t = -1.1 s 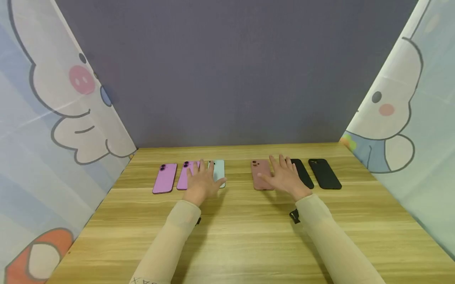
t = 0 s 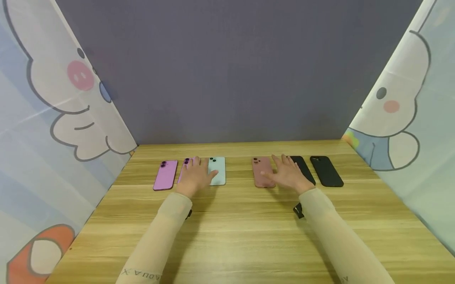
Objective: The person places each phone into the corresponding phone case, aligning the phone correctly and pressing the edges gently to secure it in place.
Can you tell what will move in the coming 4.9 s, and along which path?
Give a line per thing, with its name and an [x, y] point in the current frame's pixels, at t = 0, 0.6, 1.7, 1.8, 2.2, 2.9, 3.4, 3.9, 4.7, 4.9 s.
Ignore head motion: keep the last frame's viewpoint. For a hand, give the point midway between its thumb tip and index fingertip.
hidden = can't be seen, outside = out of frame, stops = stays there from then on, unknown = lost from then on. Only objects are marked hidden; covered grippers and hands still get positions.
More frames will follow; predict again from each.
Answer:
left hand: [210, 165] [193, 164] [169, 170] [167, 171] [163, 174] [162, 174] [163, 175] [162, 175] [158, 175] [157, 175]
right hand: [269, 164] [265, 165] [259, 177] [258, 178] [257, 176] [261, 171] stops

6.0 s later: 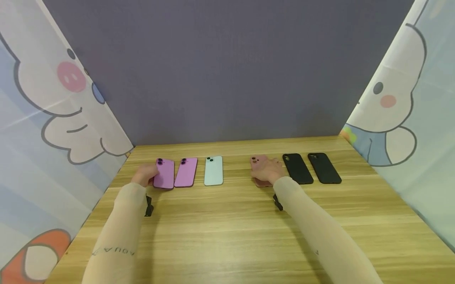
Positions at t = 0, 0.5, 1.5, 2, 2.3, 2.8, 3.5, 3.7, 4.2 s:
purple phone: [164, 174] [165, 172] [187, 166] [198, 165] [204, 165] [210, 164] [220, 165] [220, 165] [227, 163]
pink phone case: [261, 170] [262, 171] [260, 169] [258, 165] [257, 165] [255, 164] stops
left hand: [150, 175] [151, 170] [175, 166] [187, 166] [193, 166] [202, 165] [210, 166] [212, 167] [219, 163]
right hand: [261, 171] [261, 172] [257, 172] [255, 171] [254, 172] [252, 169] stops

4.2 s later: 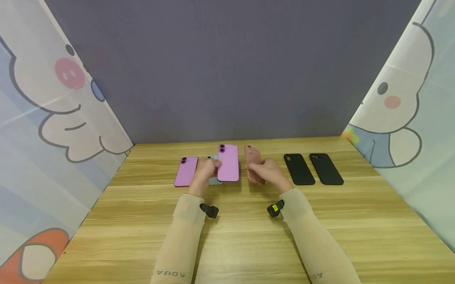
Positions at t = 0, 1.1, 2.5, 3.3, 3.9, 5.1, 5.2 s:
pink phone case: [255, 164] [253, 164] [249, 163] [247, 164] stops
right hand: [254, 167] [252, 166] [248, 164] stops

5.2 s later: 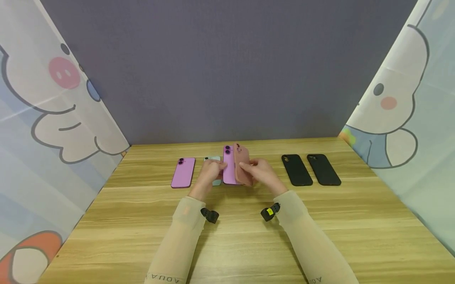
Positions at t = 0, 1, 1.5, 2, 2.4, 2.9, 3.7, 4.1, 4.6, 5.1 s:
pink phone case: [242, 164] [242, 164] [240, 165] [240, 164] [241, 165] [240, 165] [240, 165] [239, 164] [237, 162] [233, 158]

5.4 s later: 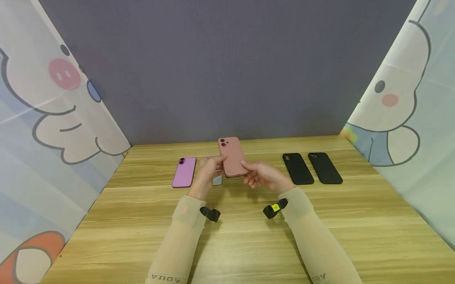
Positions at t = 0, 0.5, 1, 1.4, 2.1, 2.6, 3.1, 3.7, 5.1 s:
pink phone case: [232, 157] [232, 157] [233, 157] [233, 157] [240, 160] [240, 161] [242, 163] [247, 166] [249, 171]
left hand: [225, 158] [225, 158] [226, 159] [226, 159] [233, 162] [233, 162] [235, 164] [240, 166] [241, 171]
right hand: [241, 171] [241, 172] [243, 173] [241, 172] [245, 163] [245, 163] [246, 159] [250, 155] [256, 152]

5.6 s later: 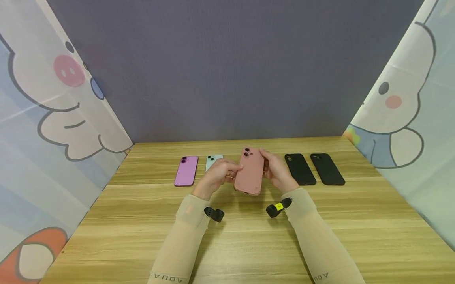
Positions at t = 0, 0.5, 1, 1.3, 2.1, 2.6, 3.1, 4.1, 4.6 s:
pink phone case: [250, 171] [246, 165] [243, 160] [242, 159] [242, 159] [241, 162] [241, 162] [235, 154] [234, 152]
left hand: [244, 171] [239, 165] [235, 162] [234, 160] [234, 160] [231, 157] [230, 157] [224, 152] [225, 152]
right hand: [258, 152] [252, 157] [248, 164] [246, 167] [247, 168] [248, 170] [249, 166] [246, 167] [245, 169]

